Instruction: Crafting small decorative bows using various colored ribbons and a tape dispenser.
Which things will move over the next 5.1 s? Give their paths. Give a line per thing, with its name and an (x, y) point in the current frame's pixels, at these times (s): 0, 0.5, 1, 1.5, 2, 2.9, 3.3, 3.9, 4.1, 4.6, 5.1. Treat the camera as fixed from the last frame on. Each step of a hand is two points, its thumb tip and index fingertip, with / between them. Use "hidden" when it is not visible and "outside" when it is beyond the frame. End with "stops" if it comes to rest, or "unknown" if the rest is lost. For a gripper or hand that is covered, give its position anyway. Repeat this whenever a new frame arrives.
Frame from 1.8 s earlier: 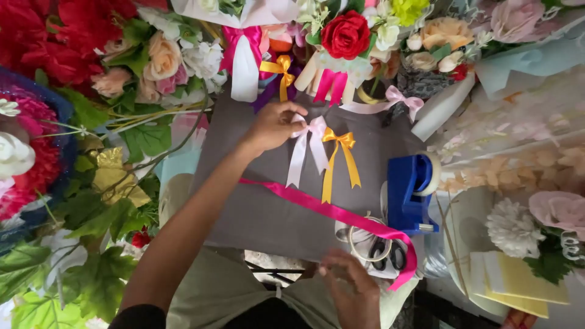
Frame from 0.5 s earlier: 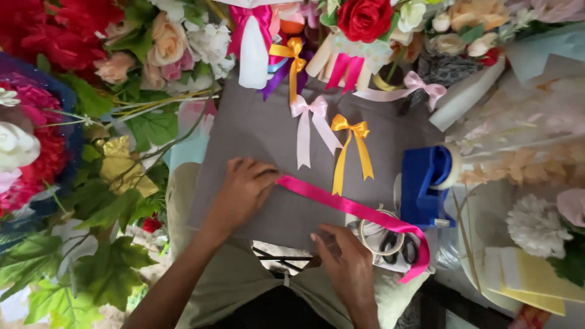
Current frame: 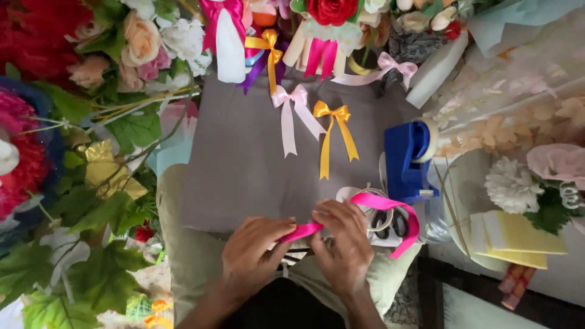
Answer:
hot pink satin ribbon: (315, 227) (339, 234) (331, 218) (310, 221) (306, 210) (305, 197) (302, 210) (321, 223) (317, 216) (315, 230) (320, 210)
left hand: (295, 235)/(293, 229) (313, 247)/(317, 252) (302, 244)/(311, 249) (307, 228)/(325, 234) (298, 208)/(321, 225) (300, 184)/(314, 178) (303, 167)/(316, 156) (328, 192)/(343, 177) (327, 191)/(342, 178) (324, 183)/(334, 173) (307, 198)/(309, 218)
right hand: (313, 224)/(315, 215) (335, 237)/(336, 225) (343, 226)/(341, 214) (313, 224)/(306, 207) (309, 203)/(300, 191) (294, 212)/(290, 202) (300, 246)/(294, 250) (343, 214)/(365, 196) (322, 214)/(331, 216) (302, 217)/(306, 209) (326, 191)/(324, 187)

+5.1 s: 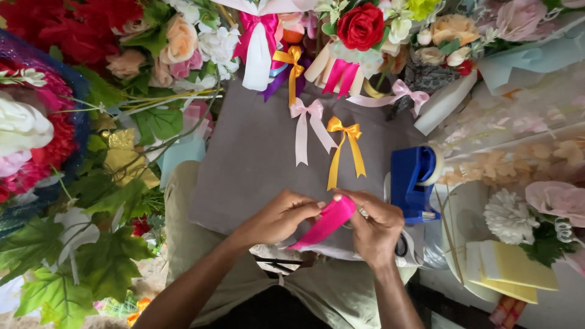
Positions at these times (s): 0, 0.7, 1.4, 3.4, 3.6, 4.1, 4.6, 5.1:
hot pink satin ribbon: (329, 220) (333, 216) (335, 227) (315, 222) (314, 215) (322, 202) (319, 205) (318, 195)
left hand: (318, 207)/(318, 227) (331, 216)/(303, 243) (324, 234)/(306, 255) (314, 205)/(340, 231) (315, 194)/(340, 223) (320, 178)/(319, 231) (334, 197)/(334, 170) (331, 186)/(330, 154)
right hand: (339, 202)/(338, 198) (337, 189)/(333, 196) (353, 195)/(332, 207) (321, 224)/(330, 237) (329, 223)/(333, 233) (311, 219)/(306, 221) (311, 225)/(307, 224) (319, 233)/(316, 236)

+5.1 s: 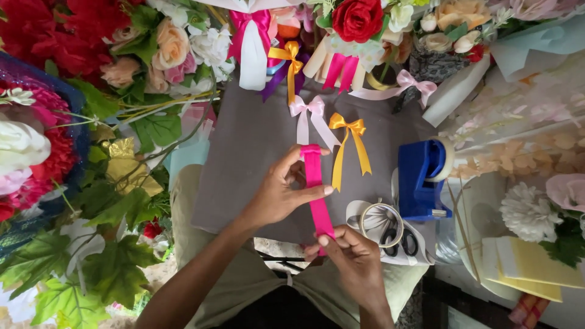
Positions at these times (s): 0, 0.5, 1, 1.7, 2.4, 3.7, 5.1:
hot pink satin ribbon: (317, 199) (320, 205) (321, 217) (359, 235) (339, 203) (328, 233) (325, 217)
left hand: (330, 190)/(327, 156) (332, 190)/(328, 159) (329, 190)/(327, 160) (336, 217)/(340, 188) (342, 267)/(339, 230) (345, 264)/(346, 216) (336, 197)/(337, 162)
right hand: (320, 238)/(317, 242) (324, 250)/(322, 258) (324, 282)/(321, 284) (388, 261)/(377, 264) (358, 135)/(354, 148) (322, 229)/(322, 215) (324, 269)/(323, 275)

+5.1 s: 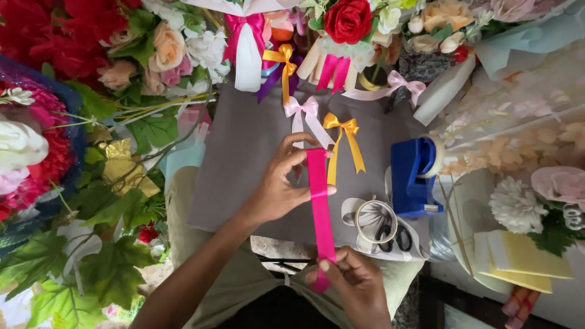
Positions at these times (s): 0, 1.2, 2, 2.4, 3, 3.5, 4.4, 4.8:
hot pink satin ribbon: (321, 212) (331, 210) (334, 223) (338, 228) (330, 208) (320, 200) (340, 218) (337, 213)
left hand: (332, 191)/(331, 158) (342, 247)/(339, 214) (351, 250)/(355, 208) (350, 253)/(354, 215) (345, 224)/(349, 192) (337, 201)/(336, 168) (340, 237)/(341, 212) (351, 255)/(344, 225)
right hand: (321, 263)/(320, 270) (344, 160)/(340, 177) (323, 223)/(327, 206) (325, 223)/(326, 226) (316, 227)/(312, 222) (313, 251)/(306, 248) (382, 185)/(366, 187) (347, 156)/(337, 173)

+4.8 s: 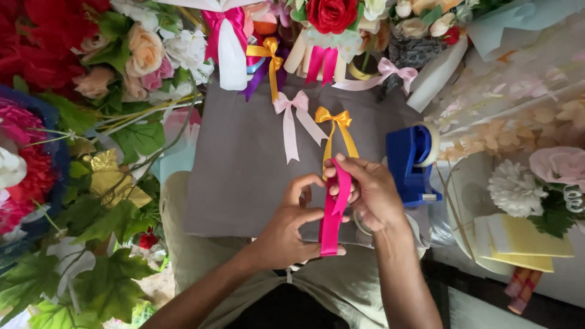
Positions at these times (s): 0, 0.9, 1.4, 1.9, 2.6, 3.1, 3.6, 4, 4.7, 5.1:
hot pink satin ribbon: (333, 212) (321, 209) (331, 214) (323, 209) (325, 208) (329, 216) stops
left hand: (349, 255)/(341, 225) (333, 233)/(336, 190) (338, 216)/(338, 197) (332, 213)/(337, 200) (343, 229)/(340, 189) (350, 231)/(342, 209) (341, 231)/(341, 196) (338, 228)/(339, 198) (342, 227)/(340, 215) (341, 232)/(338, 220)
right hand: (340, 152)/(330, 169) (339, 230)/(337, 228) (339, 241)/(340, 237) (296, 222)/(304, 212) (352, 211)/(343, 198) (329, 220)/(324, 214) (338, 239)/(332, 232) (361, 228)/(360, 229) (334, 212)/(339, 201) (334, 225)/(328, 200)

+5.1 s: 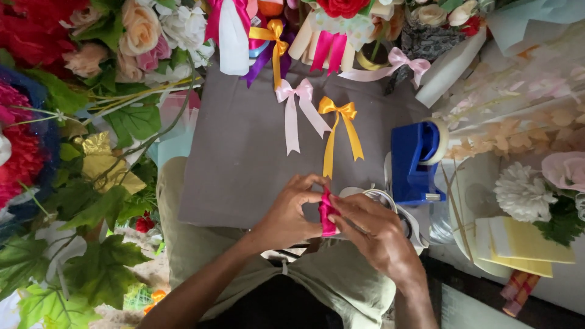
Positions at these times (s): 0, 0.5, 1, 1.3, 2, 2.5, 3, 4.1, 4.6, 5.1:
hot pink satin ribbon: (326, 213) (326, 218) (326, 212) (326, 214) (325, 219) (323, 209) (319, 201) (316, 209) (322, 217) (322, 215)
left hand: (339, 230)/(337, 217) (339, 236)/(334, 222) (339, 231)/(336, 215) (338, 235)/(333, 222) (340, 238)/(332, 220) (336, 225)/(329, 207) (332, 211)/(329, 191) (324, 220)/(316, 205) (328, 228)/(324, 215) (330, 225)/(325, 215)
right hand: (332, 223)/(327, 197) (334, 216)/(332, 205) (332, 220)/(329, 197) (330, 225)/(326, 204) (329, 217)/(330, 222) (327, 216)/(332, 210) (333, 212)/(330, 201) (346, 220)/(335, 202) (330, 231)/(329, 224) (337, 225)/(338, 223)

